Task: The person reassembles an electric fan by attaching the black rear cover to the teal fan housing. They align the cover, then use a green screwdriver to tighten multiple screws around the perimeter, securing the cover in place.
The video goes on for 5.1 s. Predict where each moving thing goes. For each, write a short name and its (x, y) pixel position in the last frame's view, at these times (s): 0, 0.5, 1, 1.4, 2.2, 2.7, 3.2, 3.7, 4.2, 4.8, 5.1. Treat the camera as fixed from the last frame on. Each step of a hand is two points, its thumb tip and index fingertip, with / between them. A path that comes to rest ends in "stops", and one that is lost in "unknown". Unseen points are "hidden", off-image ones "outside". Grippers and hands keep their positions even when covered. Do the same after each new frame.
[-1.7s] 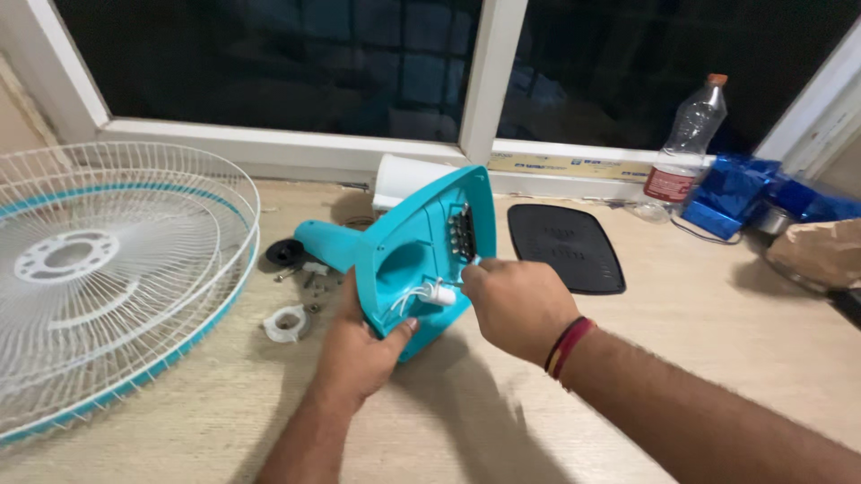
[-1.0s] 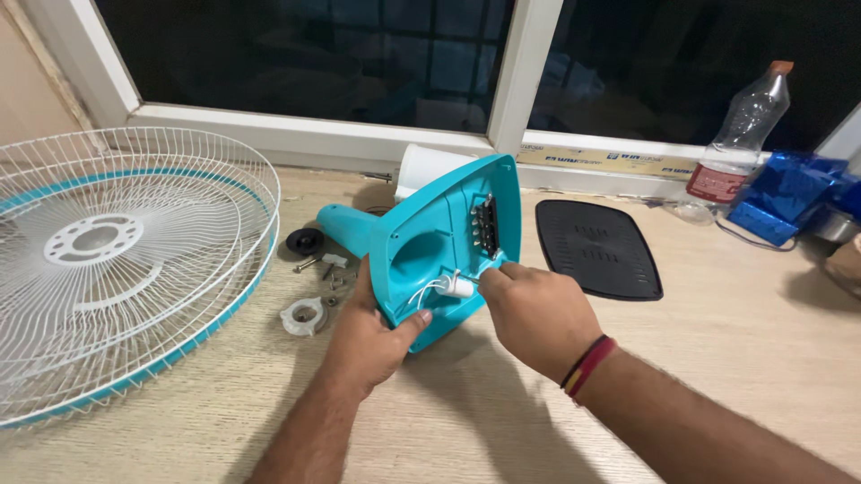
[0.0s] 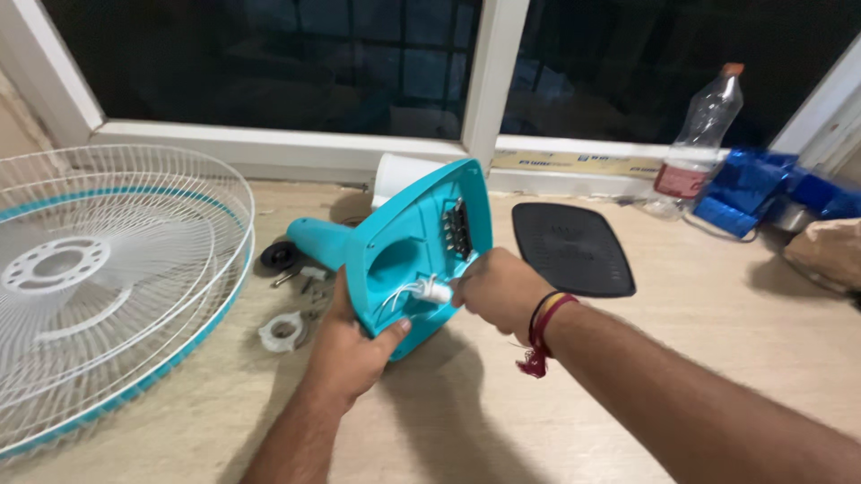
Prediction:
teal fan housing: (416, 255) (414, 255) (411, 258) (411, 259) (411, 260) (418, 263) (412, 265) (413, 267) (411, 264) (404, 268) (402, 268)
green screwdriver: (460, 284) (453, 283) (452, 286) (449, 286) (448, 285) (450, 299) (446, 302) (444, 307) (547, 266) (537, 290) (579, 297)
left hand: (408, 322)/(371, 255) (404, 322)/(367, 253) (404, 321)/(368, 256) (404, 326)/(364, 257) (404, 327)/(367, 257) (381, 326)/(366, 264) (368, 329)/(353, 267) (367, 331)/(357, 266) (353, 325)/(334, 272) (340, 311)/(300, 269) (356, 326)/(307, 267)
right hand: (455, 289)/(456, 308) (473, 298)/(465, 295) (458, 293)/(462, 292) (446, 290)/(459, 301) (448, 289)/(443, 302) (431, 313)/(438, 289) (422, 321)/(428, 290) (431, 308)/(423, 287) (522, 271)/(519, 260) (526, 289)/(519, 285) (620, 320)/(608, 306)

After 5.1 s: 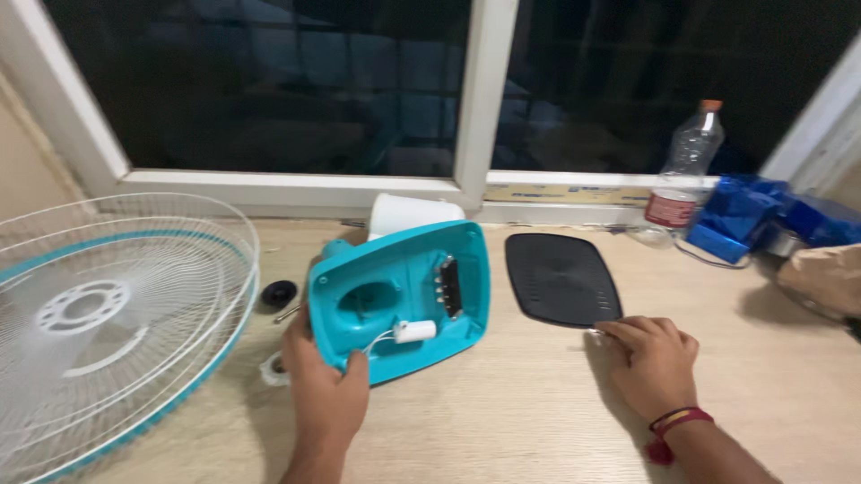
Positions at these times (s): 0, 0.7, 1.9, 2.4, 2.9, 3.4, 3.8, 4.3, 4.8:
teal fan housing: (398, 298) (385, 288) (385, 288) (385, 288) (385, 288) (385, 288) (385, 288) (386, 279) (388, 279)
black plastic cover: (562, 280) (570, 311) (575, 291) (486, 299) (417, 314) (387, 302) (394, 312) (400, 299) (403, 297)
green screwdriver: (566, 322) (655, 335) stops
left hand: (355, 355)/(309, 300) (429, 382)/(446, 317) (538, 383)/(538, 345) (439, 349)/(431, 327) (336, 351)/(314, 325) (310, 337)/(279, 322) (300, 348)/(277, 309) (303, 338)/(288, 306) (303, 340)/(290, 301)
right hand: (611, 343)/(599, 330) (549, 366)/(554, 365) (603, 323)/(597, 299) (497, 323)/(554, 273) (475, 320)/(481, 305) (459, 301)/(458, 301) (481, 289)/(466, 307) (485, 281)/(469, 288) (486, 280)/(470, 280)

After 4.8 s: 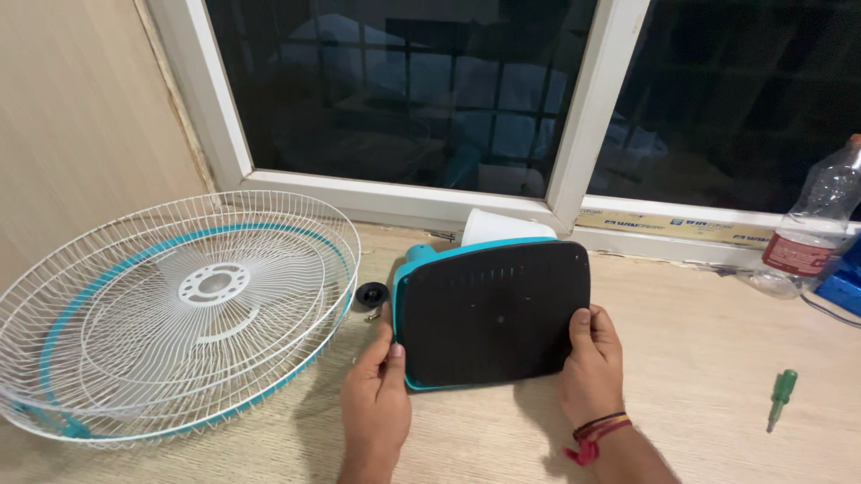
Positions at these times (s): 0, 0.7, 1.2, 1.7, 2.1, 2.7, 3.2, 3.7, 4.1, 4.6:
teal fan housing: (482, 296) (485, 296) (485, 297) (485, 296) (480, 296) (477, 300) (479, 308) (480, 311) (464, 302) (473, 310)
black plastic cover: (494, 316) (500, 317) (496, 327) (495, 322) (488, 320) (482, 324) (479, 332) (481, 334) (460, 319) (471, 330)
left hand: (397, 346)/(388, 307) (402, 348)/(395, 315) (398, 351)/(396, 313) (404, 340)/(396, 307) (413, 338)/(391, 301) (406, 343)/(394, 312) (410, 345)/(395, 319) (412, 344)/(400, 319) (390, 336)/(391, 317) (404, 341)/(393, 316)
right hand: (582, 309)/(564, 306) (584, 312)/(563, 318) (584, 314)/(565, 304) (582, 310)/(568, 308) (571, 310)/(567, 304) (564, 312)/(570, 281) (566, 315)/(571, 278) (562, 330)/(549, 309) (569, 344)/(556, 305) (565, 336)/(556, 302)

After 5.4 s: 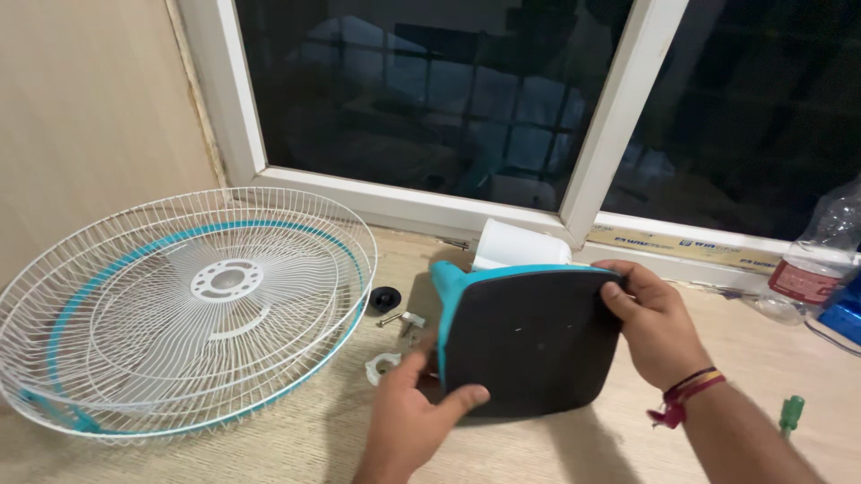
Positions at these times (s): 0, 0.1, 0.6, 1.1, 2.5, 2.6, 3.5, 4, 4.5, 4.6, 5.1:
teal fan housing: (518, 325) (532, 323) (534, 317) (537, 314) (530, 301) (525, 305) (521, 319) (529, 301) (549, 299) stops
black plastic cover: (530, 343) (548, 338) (556, 331) (561, 326) (539, 306) (533, 309) (525, 337) (543, 314) (579, 307) (578, 303) (587, 300)
left hand: (484, 392)/(453, 329) (496, 409)/(468, 334) (504, 412)/(473, 340) (521, 414)/(481, 329) (480, 345)/(473, 323) (472, 345)/(465, 333) (471, 321)/(444, 287) (501, 308)/(476, 259) (546, 348)/(513, 271) (549, 347)/(516, 270) (436, 327)/(439, 319)
right hand: (605, 282)/(589, 269) (621, 276)/(602, 267) (607, 333)/(605, 313) (604, 336)/(615, 307) (602, 353)/(590, 328) (598, 355)/(588, 328) (616, 296)/(597, 279) (628, 327)/(625, 314) (576, 382)/(578, 384) (573, 387)/(573, 388) (574, 384)/(571, 389)

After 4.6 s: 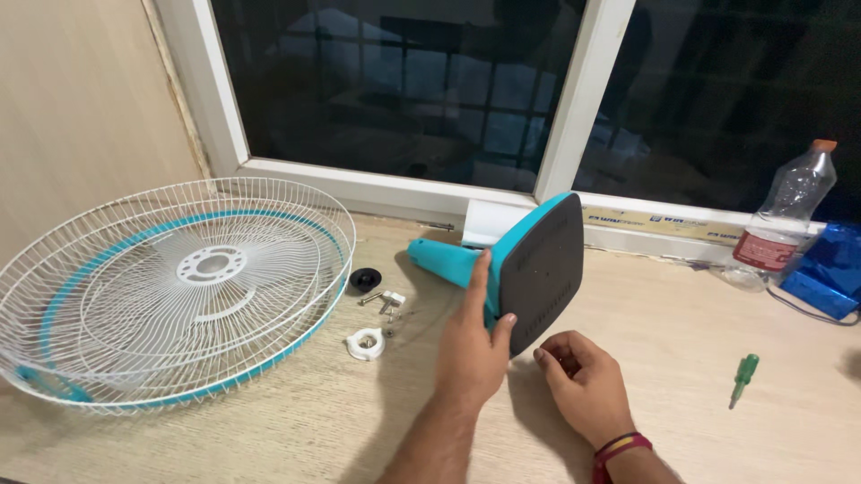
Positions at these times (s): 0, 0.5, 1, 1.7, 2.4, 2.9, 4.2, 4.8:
black plastic cover: (541, 276) (550, 272) (550, 272) (550, 272) (550, 272) (551, 268) (559, 271) (559, 271)
left hand: (514, 317)/(480, 246) (410, 305)/(412, 298) (409, 295)/(403, 295) (504, 350)/(497, 359) (520, 348)/(505, 347) (534, 330)/(508, 322) outside (456, 463)/(441, 447)
right hand: (541, 356)/(541, 357) (542, 352)/(540, 358) (548, 352)/(546, 357) (538, 371)/(536, 363) (548, 357)/(544, 353) (545, 356)/(546, 350) (572, 356)/(569, 339) (755, 357)/(789, 349)

